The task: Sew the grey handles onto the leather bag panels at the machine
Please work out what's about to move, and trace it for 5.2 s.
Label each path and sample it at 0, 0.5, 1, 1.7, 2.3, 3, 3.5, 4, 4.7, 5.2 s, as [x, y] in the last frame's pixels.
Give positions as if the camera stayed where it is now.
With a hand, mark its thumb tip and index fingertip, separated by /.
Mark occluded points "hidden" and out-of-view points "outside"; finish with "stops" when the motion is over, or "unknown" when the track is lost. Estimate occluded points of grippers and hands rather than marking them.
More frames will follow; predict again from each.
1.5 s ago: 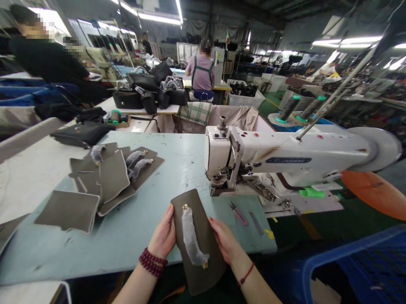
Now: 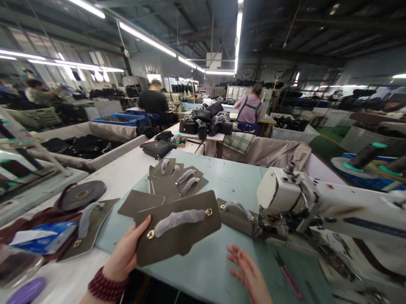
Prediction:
grey leather panel with wrapped handle: [180, 227] [203, 262] [234, 282] [228, 234] [239, 206] [240, 213] [240, 209] [236, 206] [225, 220] [229, 240]
left hand: [155, 222]/[156, 214] [182, 247]/[179, 244] [200, 243]/[206, 245] [222, 230]/[220, 220] [236, 201]/[236, 196] [247, 223]/[247, 225] [249, 221]/[249, 224] [246, 215]/[246, 217] [250, 236]/[246, 228] [260, 246]/[257, 245]
right hand: [240, 254]/[232, 247] [262, 267]/[251, 253] [284, 276]/[276, 271] [261, 258]/[253, 257] [260, 231]/[254, 242] [259, 233]/[251, 240] [259, 231]/[250, 238] [256, 226]/[246, 233] [259, 230]/[256, 241] [264, 230]/[268, 247]

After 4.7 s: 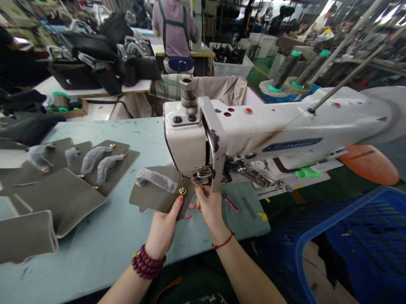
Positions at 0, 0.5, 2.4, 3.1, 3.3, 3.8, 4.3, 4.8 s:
grey leather panel with wrapped handle: [181, 177] [181, 177] [146, 116] hidden hidden hidden hidden hidden
grey leather panel with wrapped handle: [161, 191] [170, 208] [176, 203] [174, 204] [163, 207] [160, 204] stops
left hand: [186, 198]/[184, 190] [198, 202]/[199, 198] [66, 142]/[63, 122] [184, 198]/[187, 184] [177, 186]/[182, 195] [190, 203]/[194, 185] [190, 200]/[194, 184] [189, 199]/[188, 184]
right hand: [197, 186]/[196, 197] [201, 184]/[207, 198] [235, 204]/[232, 203] [200, 194]/[195, 198] [197, 193]/[195, 203] [194, 199]/[188, 198] [194, 196]/[188, 195] [196, 202]/[190, 198]

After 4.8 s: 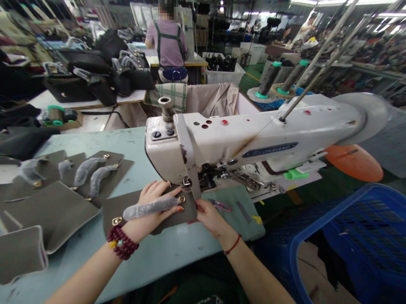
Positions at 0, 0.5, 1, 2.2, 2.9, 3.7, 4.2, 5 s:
grey leather panel with wrapped handle: [151, 212] [149, 211] [154, 206] [153, 207] [152, 196] [159, 201] [157, 202] [162, 216]
left hand: [181, 206]/[180, 191] [181, 205]/[182, 193] [177, 199]/[178, 192] [183, 201]/[182, 191] [180, 184]/[175, 188] [184, 191]/[182, 209] [183, 189]/[182, 206] [183, 190]/[187, 203]
right hand: [188, 208]/[182, 205] [190, 211]/[183, 210] [192, 211]/[185, 212] [193, 205]/[188, 213] [190, 191]/[186, 202] [189, 192]/[189, 201] [189, 190]/[188, 198] [193, 197]/[189, 200]

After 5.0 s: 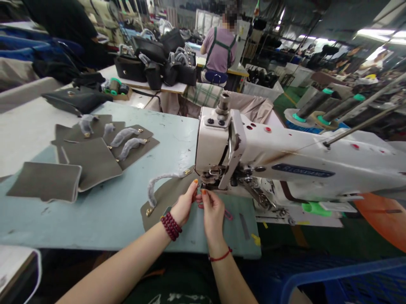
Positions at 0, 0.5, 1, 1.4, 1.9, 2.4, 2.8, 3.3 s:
grey leather panel with wrapped handle: [170, 198] [173, 194] [166, 207] [183, 228] [188, 227] [192, 231] [192, 220] [191, 204]
left hand: [197, 181]/[197, 195] [201, 168]/[202, 161] unknown
right hand: [204, 191]/[199, 193] [195, 183]/[187, 185] [196, 184]/[190, 193] [200, 187]/[196, 196] [201, 212]/[192, 215] [204, 214]/[199, 227] [204, 202]/[200, 214] [205, 189]/[200, 200]

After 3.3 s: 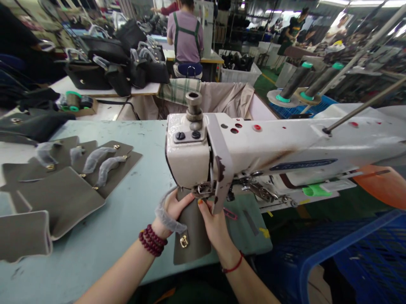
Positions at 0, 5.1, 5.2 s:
grey leather panel with wrapped handle: [190, 221] [186, 208] [187, 208]

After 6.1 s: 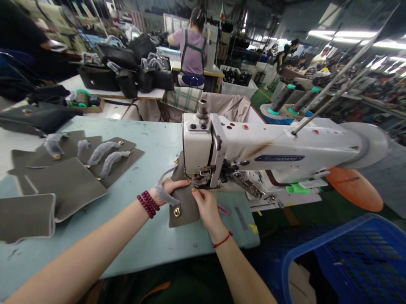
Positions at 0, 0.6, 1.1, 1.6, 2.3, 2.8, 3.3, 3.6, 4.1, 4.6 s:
grey leather panel with wrapped handle: [182, 189] [182, 187] [184, 187] [189, 195] [189, 195] [188, 190] [186, 187] [183, 186] [180, 185] [179, 187]
left hand: [190, 182]/[193, 180] [190, 181]/[193, 178] [190, 181]/[193, 179] [193, 186]/[193, 183] [196, 190]/[194, 185] [195, 185]/[194, 179] [194, 179]/[196, 172] [190, 181]/[192, 174] [174, 186]/[181, 184] [189, 203]/[192, 210]
right hand: [194, 189]/[191, 198] [194, 188]/[192, 198] [192, 190]/[191, 197] [201, 189]/[200, 196] [202, 188]/[205, 199] unknown

